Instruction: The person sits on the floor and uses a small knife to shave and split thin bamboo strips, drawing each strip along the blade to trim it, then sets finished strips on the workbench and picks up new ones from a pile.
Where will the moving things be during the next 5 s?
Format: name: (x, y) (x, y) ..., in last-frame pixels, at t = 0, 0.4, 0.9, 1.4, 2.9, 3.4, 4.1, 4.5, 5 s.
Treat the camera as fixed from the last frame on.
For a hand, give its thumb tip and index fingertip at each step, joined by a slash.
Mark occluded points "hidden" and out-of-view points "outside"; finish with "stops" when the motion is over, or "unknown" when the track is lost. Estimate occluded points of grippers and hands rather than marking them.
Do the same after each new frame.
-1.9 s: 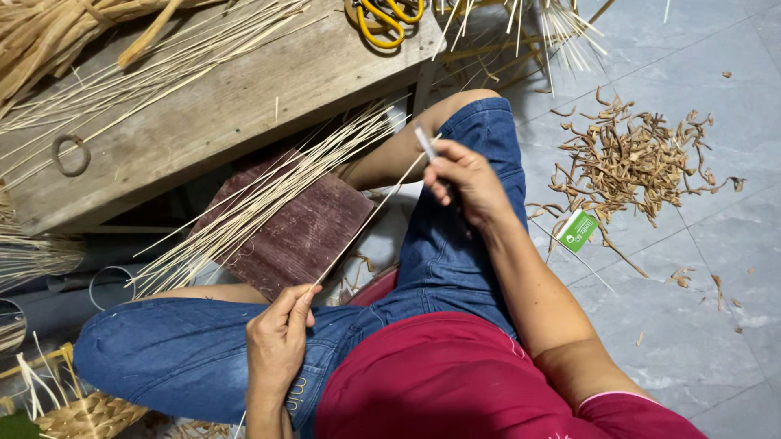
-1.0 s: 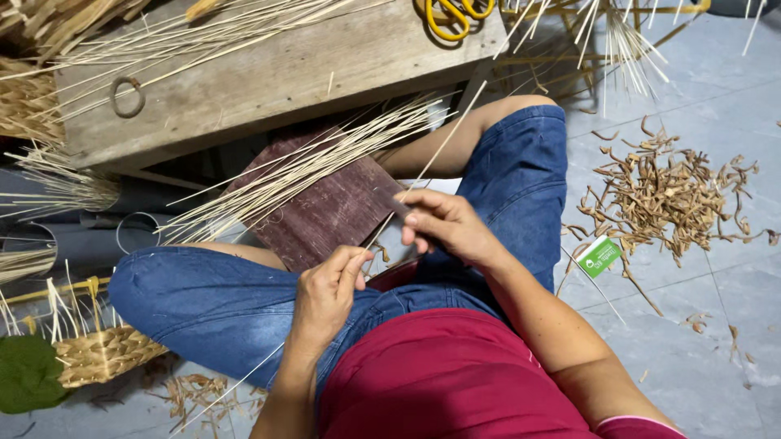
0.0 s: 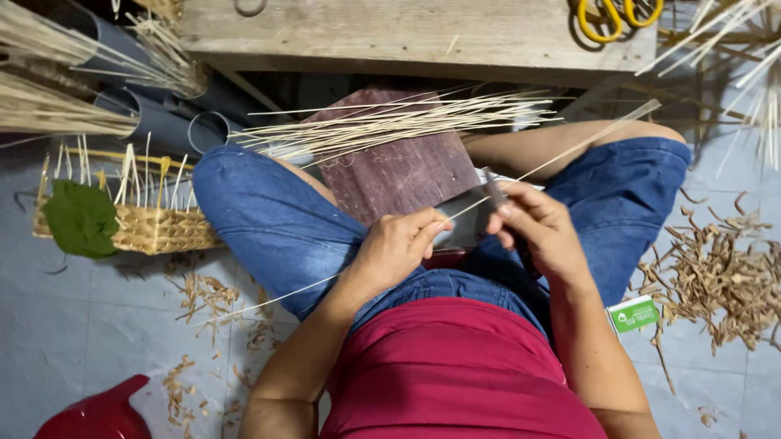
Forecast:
small knife with black handle: (508, 219) (595, 188) (548, 207) (546, 202) (531, 209) (611, 195) (610, 224) (554, 212) (509, 228)
thin bamboo strip: (433, 227) (392, 229) (436, 215) (421, 182) (474, 205) (442, 221) (413, 214) (437, 233) (457, 220)
left hand: (439, 224)/(447, 224) (412, 221)/(417, 222) (450, 210)/(455, 202) (485, 213)/(489, 185) (407, 235)/(420, 231) (365, 244)/(379, 237) (356, 254)/(368, 249) (366, 278)/(377, 268) (452, 218)/(460, 203)
right hand: (506, 209)/(495, 188) (600, 170)/(597, 153) (548, 186)/(536, 168) (552, 180)/(550, 158) (531, 193)/(520, 175) (612, 180)/(609, 162) (616, 208)/(612, 167) (549, 195)/(541, 167) (507, 215)/(493, 187)

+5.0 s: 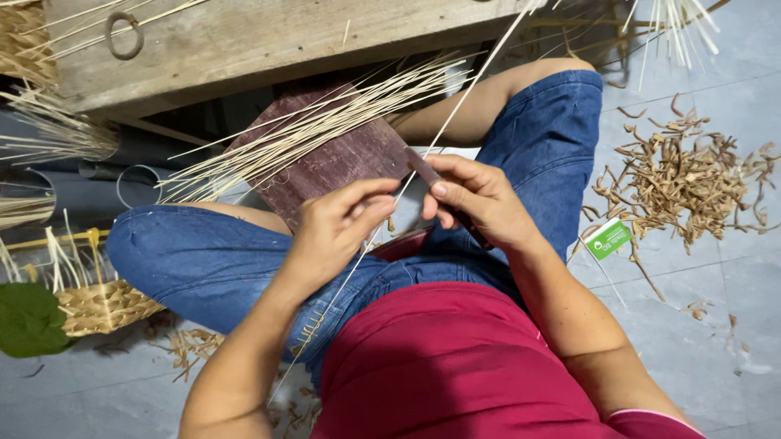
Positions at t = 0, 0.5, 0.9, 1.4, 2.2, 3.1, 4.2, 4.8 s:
small knife with black handle: (447, 198) (451, 174) (450, 173) (512, 148) (529, 143) (563, 138) (559, 141) (471, 166)
thin bamboo strip: (393, 205) (401, 190) (403, 193) (403, 197) (386, 220) (398, 199) (405, 188) (403, 195)
left hand: (385, 206)/(390, 188) (406, 179)/(414, 177) (409, 179)/(414, 178) (406, 184)/(411, 189) (403, 203)/(403, 207) (399, 198)/(398, 204) (405, 191)/(407, 194) (402, 197)/(399, 201)
right hand: (440, 186)/(420, 162) (443, 162)/(440, 120) (443, 159)/(440, 124) (515, 120)/(526, 83) (527, 119)/(520, 101) (563, 105)/(559, 83) (553, 112)/(546, 87) (463, 155)/(450, 139)

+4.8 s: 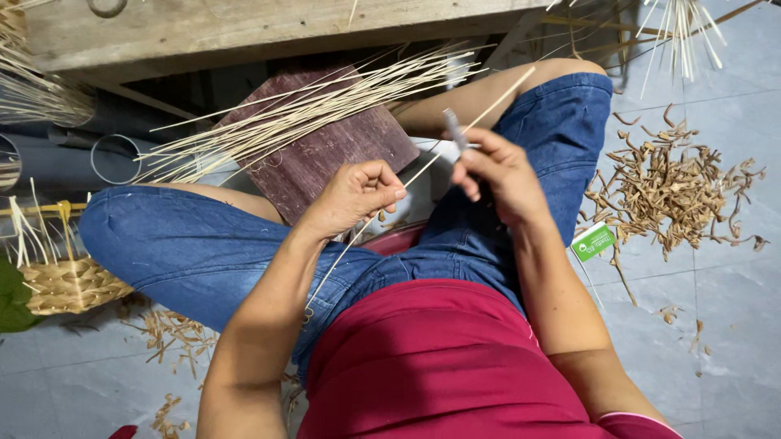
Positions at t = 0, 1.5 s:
small knife with black handle: (473, 165) (454, 93)
thin bamboo strip: (403, 189) (323, 79)
left hand: (401, 191)/(398, 195) (230, 85)/(231, 81)
right hand: (467, 152)/(454, 135) (449, 67)/(443, 52)

